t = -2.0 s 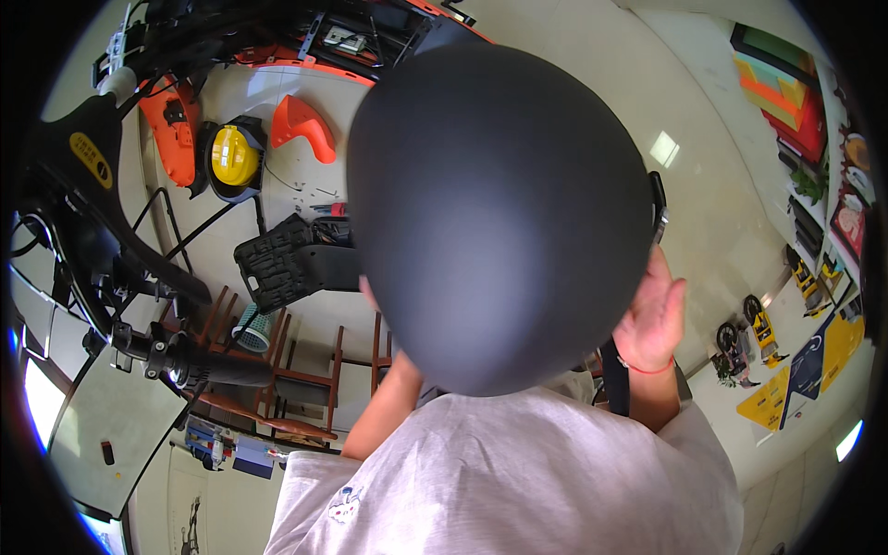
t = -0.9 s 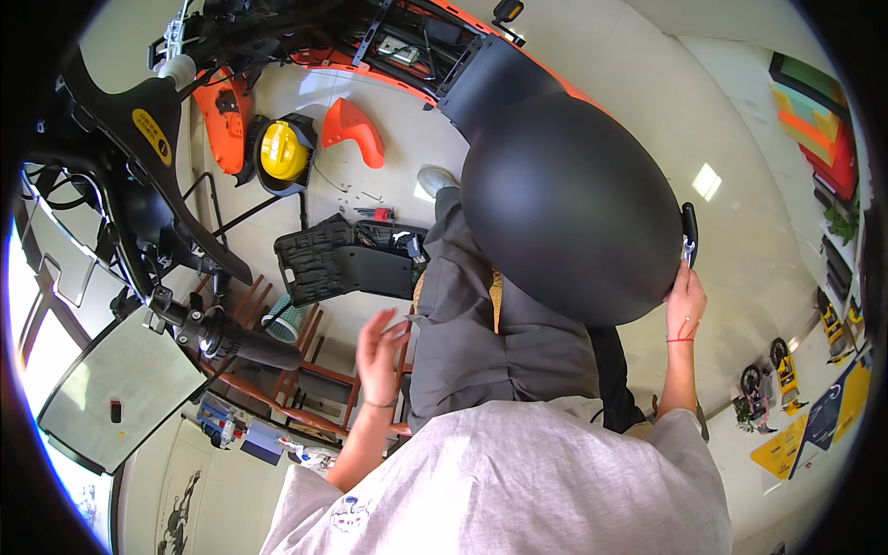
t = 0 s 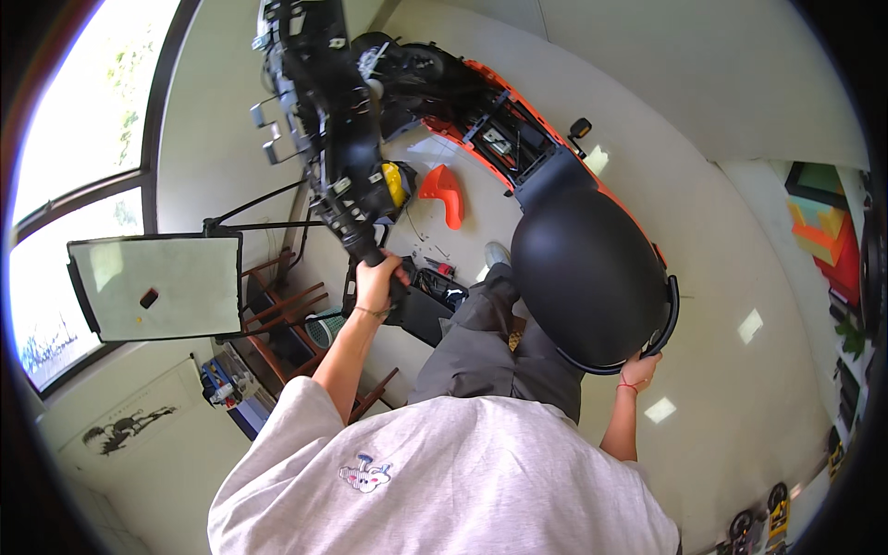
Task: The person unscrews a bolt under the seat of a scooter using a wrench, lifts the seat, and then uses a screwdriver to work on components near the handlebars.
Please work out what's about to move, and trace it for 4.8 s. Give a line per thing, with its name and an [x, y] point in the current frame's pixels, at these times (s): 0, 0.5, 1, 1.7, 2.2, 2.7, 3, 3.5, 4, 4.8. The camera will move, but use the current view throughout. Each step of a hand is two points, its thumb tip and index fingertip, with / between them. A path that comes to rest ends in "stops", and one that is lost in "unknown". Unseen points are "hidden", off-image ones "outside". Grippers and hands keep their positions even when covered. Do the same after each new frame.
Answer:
orange and black scooter: [534, 180] [530, 187] [535, 178] [532, 174] [522, 178] [526, 153] [523, 148] [525, 147] [523, 148] [504, 132]
left hand: [396, 259]/[391, 261] [329, 239]/[324, 244] [321, 248]/[317, 251] [313, 291]/[316, 281] [334, 336]/[335, 341] [368, 305]/[367, 310] [373, 284]/[372, 291] [462, 238]/[456, 240] [454, 239]/[450, 244] [218, 155]/[212, 158]
right hand: [639, 349]/[652, 351] [659, 346]/[671, 354] [683, 367]/[672, 360] [666, 387]/[655, 376] [699, 346]/[682, 349] [743, 250]/[732, 261] [751, 237]/[737, 247] [747, 225]/[733, 235] [753, 239]/[739, 248] [738, 228]/[735, 234]

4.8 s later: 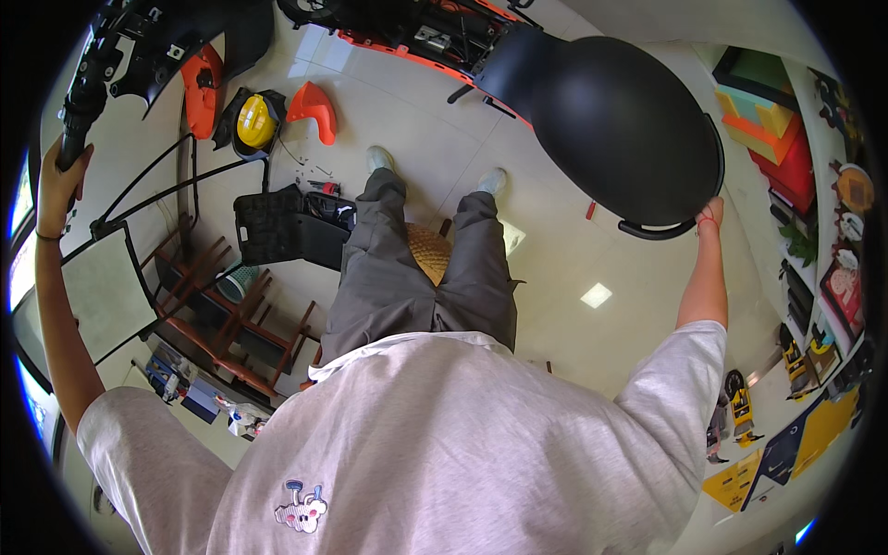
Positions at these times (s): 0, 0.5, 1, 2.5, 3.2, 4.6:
orange and black scooter: [497, 62] [472, 49] [464, 53] [456, 85] [477, 88] [477, 88]
black-handled screwdriver: hidden hidden hidden [562, 212] [512, 289] hidden
red-handled screwdriver: [591, 208] [591, 208] [591, 208] [591, 208] [591, 208] [541, 231]
left hand: [89, 151]/[82, 158] [153, 180]/[150, 192] [229, 221]/[228, 230] [227, 256]/[226, 249] [350, 416]/[350, 407] [405, 239]/[407, 230]
right hand: [703, 192]/[698, 194] [672, 192]/[679, 196] [667, 206]/[664, 211] [556, 218]/[557, 220] [509, 290]/[505, 293] [532, 232]/[528, 235]

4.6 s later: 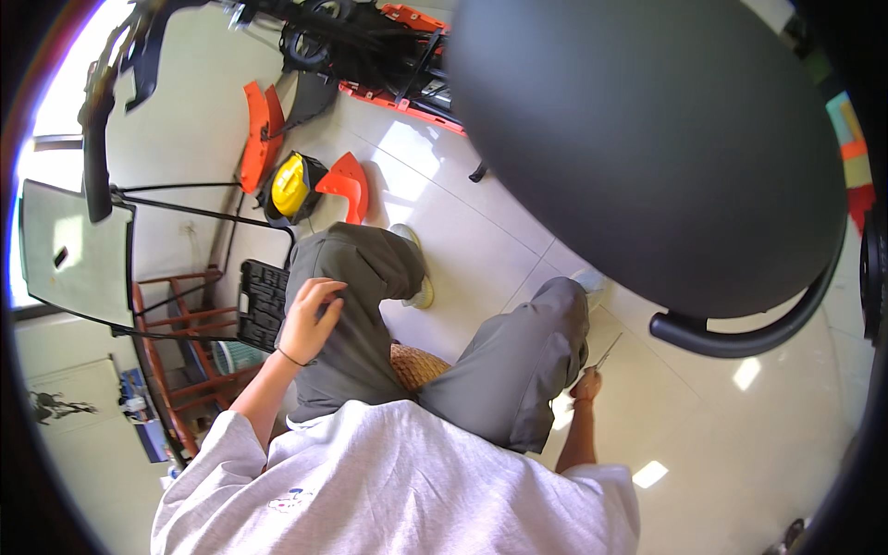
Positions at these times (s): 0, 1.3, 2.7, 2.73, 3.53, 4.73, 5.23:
red-handled screwdriver: [599, 362] [389, 269] [382, 287] stops
left hand: [333, 311]/[336, 295] [394, 278]/[394, 278] [340, 283]/[338, 282] [341, 284]/[339, 283] [337, 268]/[335, 276] [335, 267]/[333, 267] [346, 254]/[344, 256]
right hand: [588, 365]/[582, 372] [464, 138]/[473, 134] [494, 351]/[498, 352] [495, 347]/[499, 348] [482, 339]/[485, 340] [470, 334]/[474, 333] [469, 338]/[473, 337]

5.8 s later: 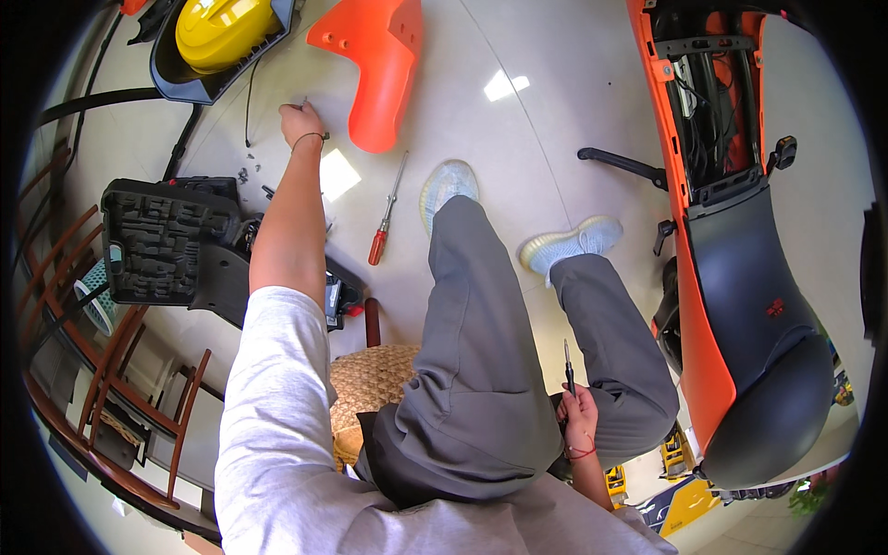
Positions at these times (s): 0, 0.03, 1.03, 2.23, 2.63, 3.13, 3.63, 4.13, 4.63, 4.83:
orange and black scooter: [728, 205] [728, 205] [728, 205] [728, 205] [728, 205] [728, 205] [746, 131] [756, 132] [768, 129] [768, 120]
black-handled screwdriver: [569, 372] [569, 371] [569, 411] [677, 432] hidden hidden hidden hidden hidden hidden
left hand: [308, 100]/[298, 111] [308, 101]/[298, 111] [499, 478]/[503, 474] [617, 484]/[619, 491] unknown
right hand: [567, 393]/[564, 387] [567, 392]/[565, 386] [557, 428]/[563, 410] [656, 451]/[659, 445] unknown

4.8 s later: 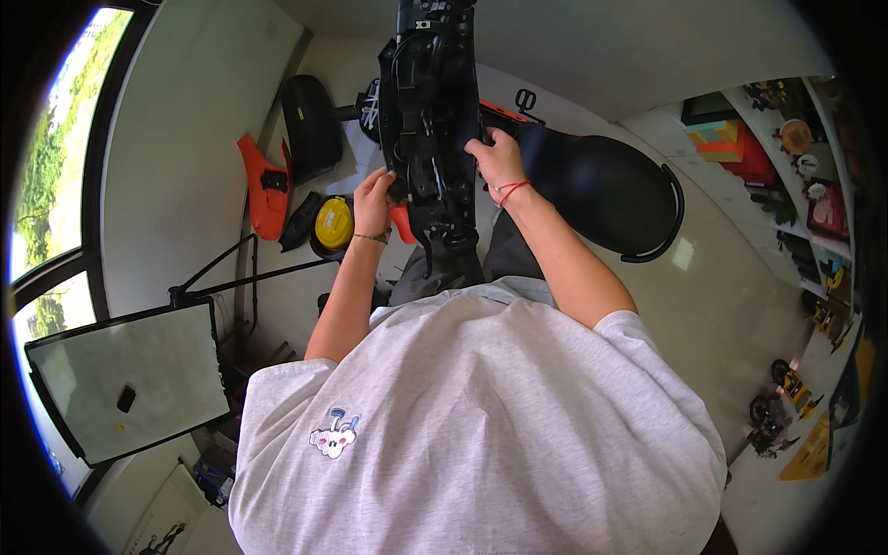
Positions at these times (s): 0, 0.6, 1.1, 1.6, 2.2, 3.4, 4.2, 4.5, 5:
orange and black scooter: [475, 128] [480, 120] [490, 129] [499, 132] [503, 133] [511, 140] stops
black-handled screwdriver: [486, 135] [488, 134] [496, 172] [468, 182] [472, 180] [496, 205] stops
left hand: [393, 174]/[399, 172] [406, 167]/[434, 172] [407, 174]/[434, 172] [411, 171]/[436, 171] [414, 172]/[437, 171] [415, 170]/[442, 169] stops
right hand: [469, 144]/[469, 142] [471, 147]/[470, 144] [492, 186]/[493, 179] [473, 195]/[478, 182] [472, 189]/[484, 182] [516, 219]/[513, 210] [505, 210]/[493, 206] [501, 210]/[489, 186] [507, 199]/[509, 193]

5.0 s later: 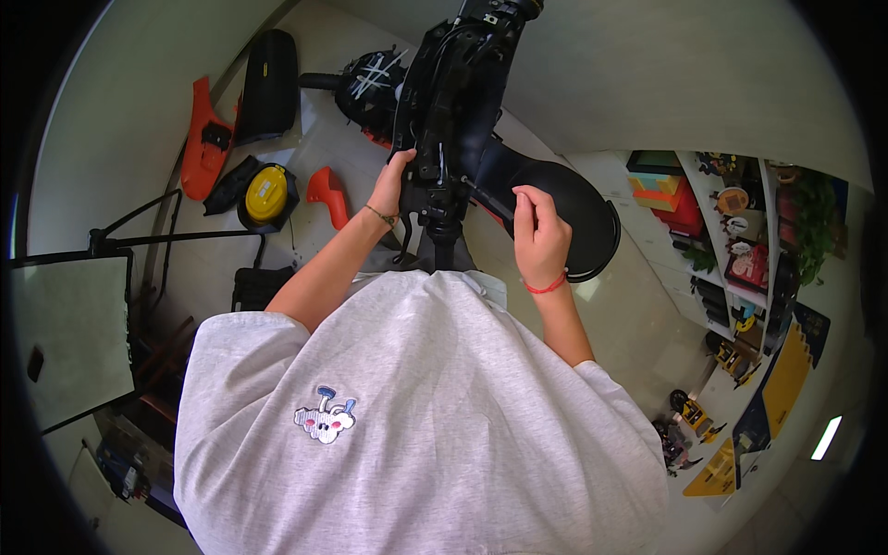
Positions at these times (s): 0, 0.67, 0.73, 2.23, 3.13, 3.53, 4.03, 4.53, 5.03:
right hand: [518, 198]/[518, 194] [525, 205]/[526, 196] [529, 202]/[525, 202] [522, 225]/[529, 208] [532, 215]/[536, 212] [544, 209]/[541, 202] [544, 209]/[533, 204] [538, 207]/[533, 196] [532, 212]/[528, 206]

